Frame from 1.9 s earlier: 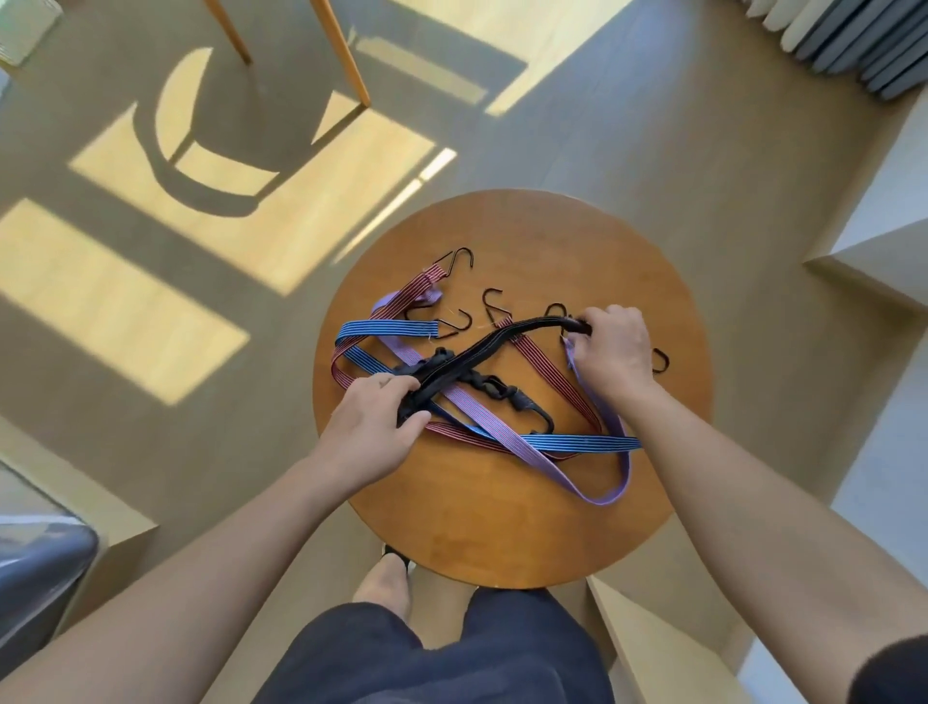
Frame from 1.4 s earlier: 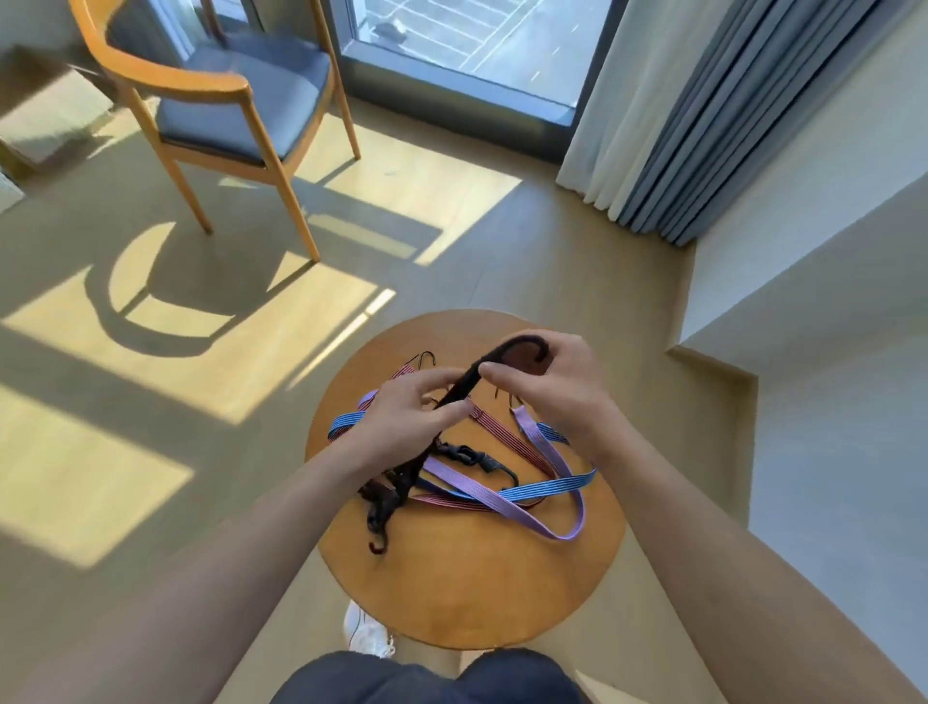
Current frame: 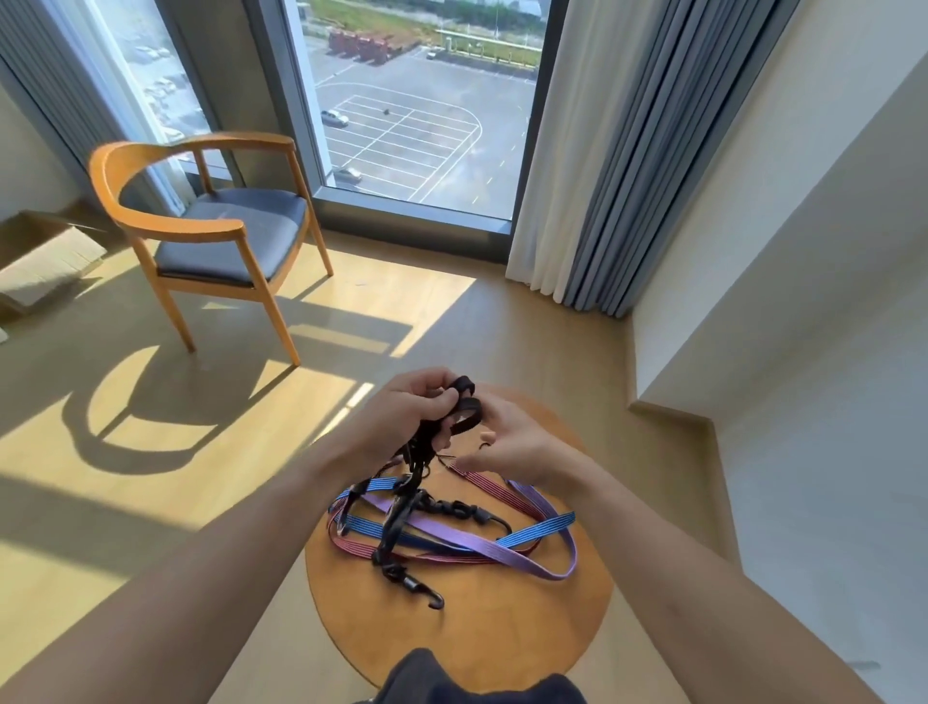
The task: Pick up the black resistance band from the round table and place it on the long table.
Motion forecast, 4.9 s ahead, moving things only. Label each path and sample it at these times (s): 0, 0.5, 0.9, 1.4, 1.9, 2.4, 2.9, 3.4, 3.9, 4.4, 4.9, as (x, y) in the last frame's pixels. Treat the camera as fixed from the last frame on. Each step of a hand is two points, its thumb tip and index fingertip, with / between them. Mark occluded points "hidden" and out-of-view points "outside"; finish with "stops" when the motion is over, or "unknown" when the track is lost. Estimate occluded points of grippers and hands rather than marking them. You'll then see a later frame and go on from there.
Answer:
black flat band with hooks: (439, 418) (435, 388) (430, 383) (427, 395) (416, 415) (365, 506) (346, 553) (370, 452) (418, 371) (441, 413) (478, 408)
black twisted band with buckles: (442, 508) (442, 508) (442, 508) (442, 508) (442, 508) (427, 501) (418, 504) (422, 447) (465, 339) (518, 387) (578, 425)
left hand: (454, 397)/(465, 406) (433, 410)/(427, 411) (439, 418)/(444, 401) (435, 443)/(455, 387) (438, 421)/(448, 405) (391, 498)/(389, 497) (365, 533)/(363, 544) (397, 439)/(393, 444) (464, 383)/(477, 368) (495, 421)/(485, 420) (535, 413)/(527, 428)
right hand: (451, 464)/(440, 405) (456, 388)/(453, 392) (446, 385)/(443, 380) (438, 386)/(431, 377) (441, 408)/(429, 382) (483, 515)/(485, 508) (478, 512)/(489, 506) (443, 425)/(447, 414) (511, 291)/(513, 282) (665, 322)/(667, 320) (634, 577)/(664, 556)

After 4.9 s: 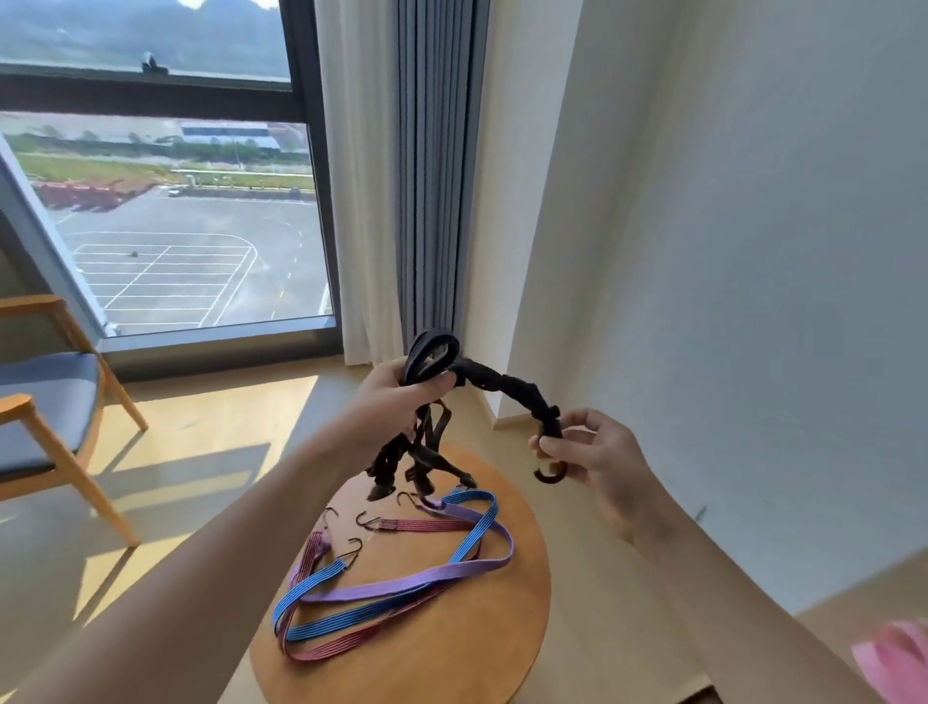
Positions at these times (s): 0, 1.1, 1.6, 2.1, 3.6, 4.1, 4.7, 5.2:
black flat band with hooks: (416, 389) outside outside outside hidden hidden hidden hidden
black twisted band with buckles: (476, 376) outside outside outside outside stops
left hand: (451, 376)/(450, 386) outside outside outside unknown
right hand: (541, 445)/(551, 430) outside outside unknown

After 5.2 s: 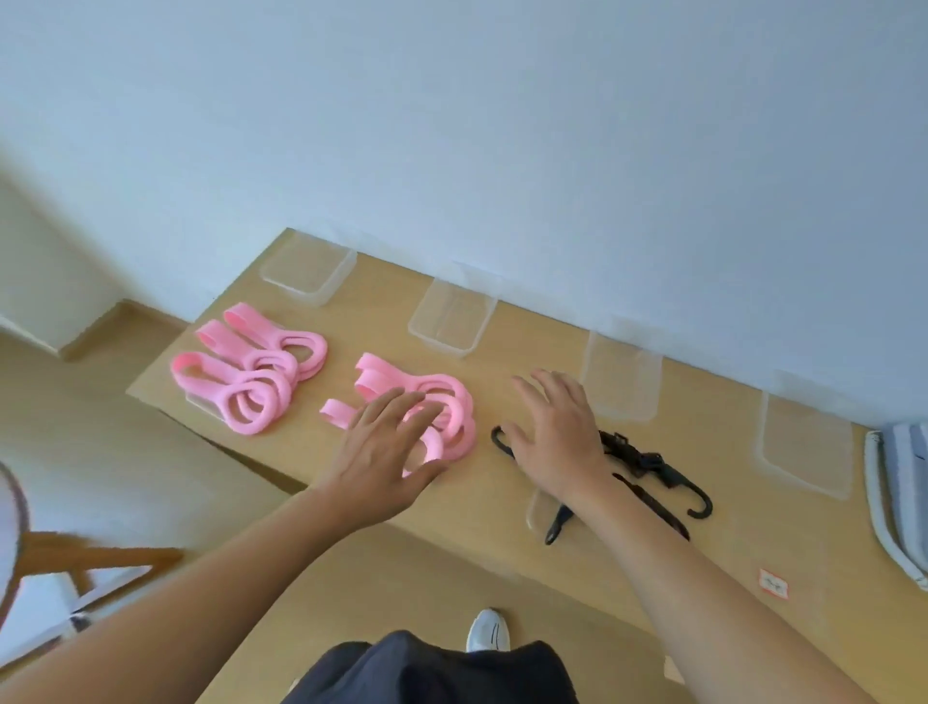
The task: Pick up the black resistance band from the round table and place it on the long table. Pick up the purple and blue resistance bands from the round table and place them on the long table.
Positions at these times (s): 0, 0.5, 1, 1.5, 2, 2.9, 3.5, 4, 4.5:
left hand: (443, 464)/(439, 413) outside outside outside outside outside outside outside outside
right hand: (510, 425)/(518, 384) (112, 478)/(103, 417) outside outside outside outside outside outside outside

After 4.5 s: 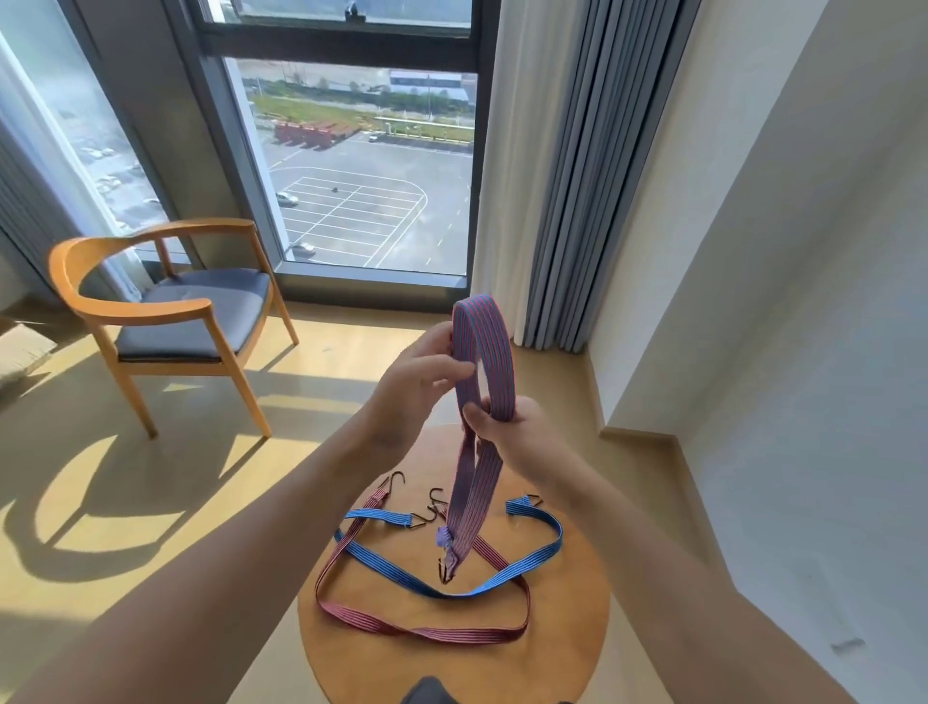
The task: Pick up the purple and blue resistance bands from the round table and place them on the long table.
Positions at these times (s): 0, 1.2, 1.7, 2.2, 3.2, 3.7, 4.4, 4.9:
purple band with hooks: (483, 399) (434, 461) (429, 458) (453, 396) (453, 445) (435, 482) (363, 618) (350, 587)
blue striped band with hooks: (457, 594) (457, 594) (457, 594) (457, 594) (457, 594) (457, 594) (457, 594) (451, 547)
left hand: (467, 370)/(492, 344) (442, 406)/(440, 419) (372, 449)/(382, 489) (446, 427)/(452, 437) (461, 485)/(480, 455) (438, 535)/(451, 499) (389, 596)/(372, 603) (373, 554)/(357, 570)
right hand: (467, 406)/(470, 433) (424, 507)/(428, 504) (439, 454)/(445, 463) (453, 398)/(465, 408) (417, 457)/(415, 463) (402, 492)/(410, 499) (470, 600)/(476, 565) (479, 553)/(480, 551)

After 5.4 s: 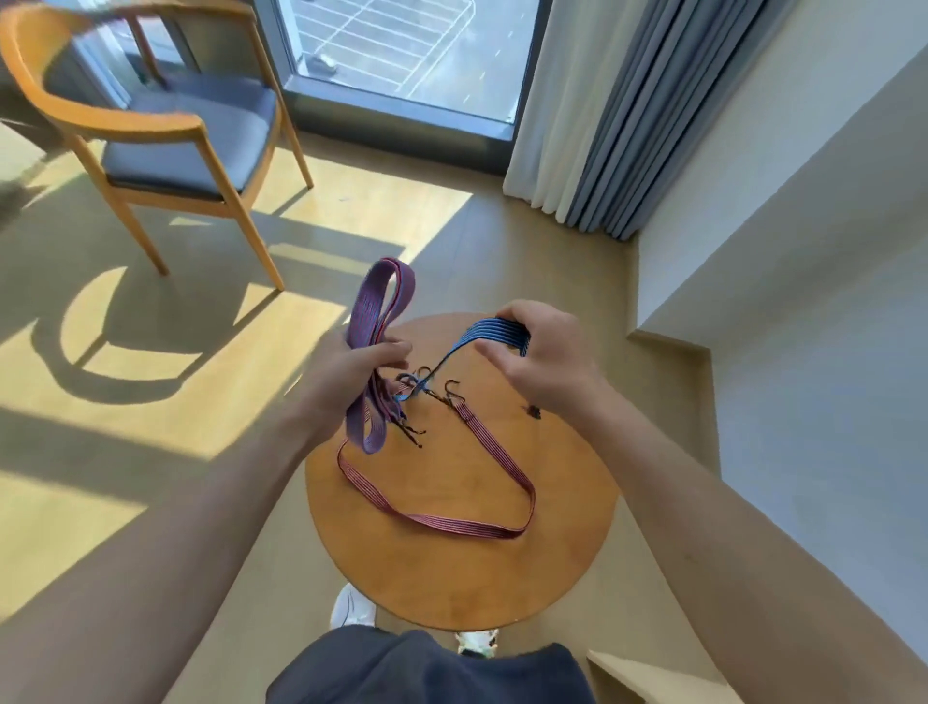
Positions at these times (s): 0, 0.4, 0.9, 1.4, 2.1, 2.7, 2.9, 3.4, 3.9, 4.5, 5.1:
purple band with hooks: (374, 348) (419, 310) (474, 347) (501, 329) (476, 303) (367, 266) (360, 256) (363, 224) (326, 250) (496, 345) outside
blue striped band with hooks: (490, 334) (507, 301) (582, 293) (606, 272) (522, 358) (439, 326) (434, 333) (455, 369) (516, 353) (609, 332) outside
left hand: (408, 353)/(404, 347) (458, 334)/(481, 297) (525, 377)/(513, 351) (581, 346)/(563, 321) (545, 298)/(537, 280) (435, 255)/(415, 226) (416, 225)/(411, 208) (419, 175)/(409, 177) (375, 226)/(360, 214) (554, 392)/(572, 314) outside
right hand: (474, 340)/(488, 328) (496, 264)/(517, 246) (577, 255)/(597, 255) (596, 260)/(595, 248) (508, 439)/(511, 362) (453, 414)/(462, 426) (457, 421)/(452, 421) (454, 475)/(457, 467) (569, 340)/(582, 368) (596, 330)/(599, 342) outside

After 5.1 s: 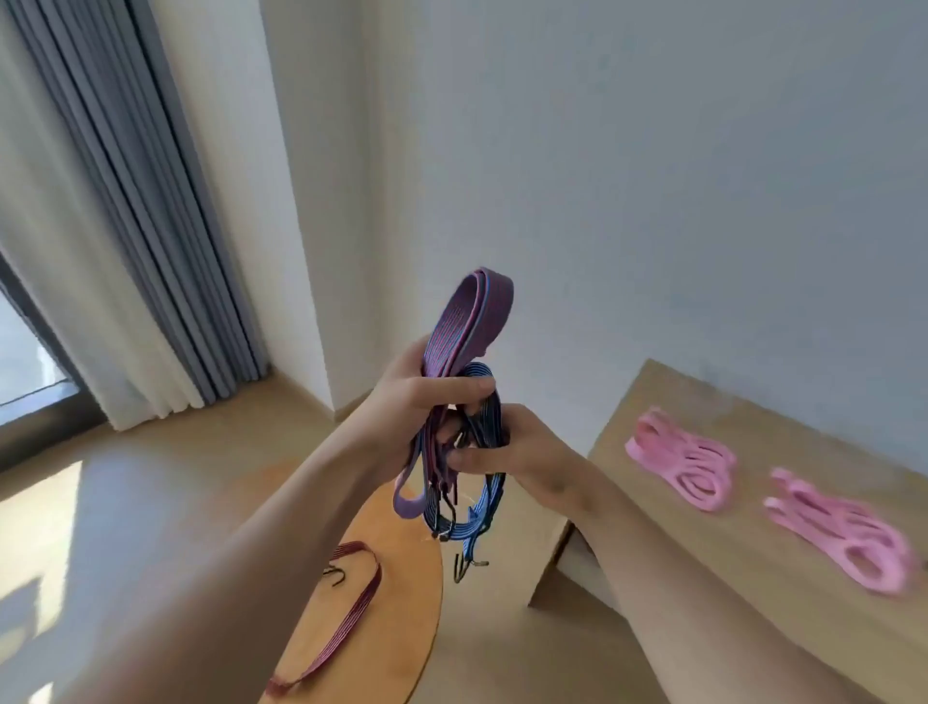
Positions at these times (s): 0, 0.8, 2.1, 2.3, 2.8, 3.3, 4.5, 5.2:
purple band with hooks: (452, 377) outside outside outside outside outside hidden hidden
blue striped band with hooks: (478, 450) outside outside outside outside outside outside hidden
left hand: (489, 389)/(478, 364) outside outside outside outside outside (839, 696)/(770, 644) outside
right hand: (447, 458)/(440, 442) outside outside outside outside outside outside/(917, 560) (580, 609)/(539, 558)

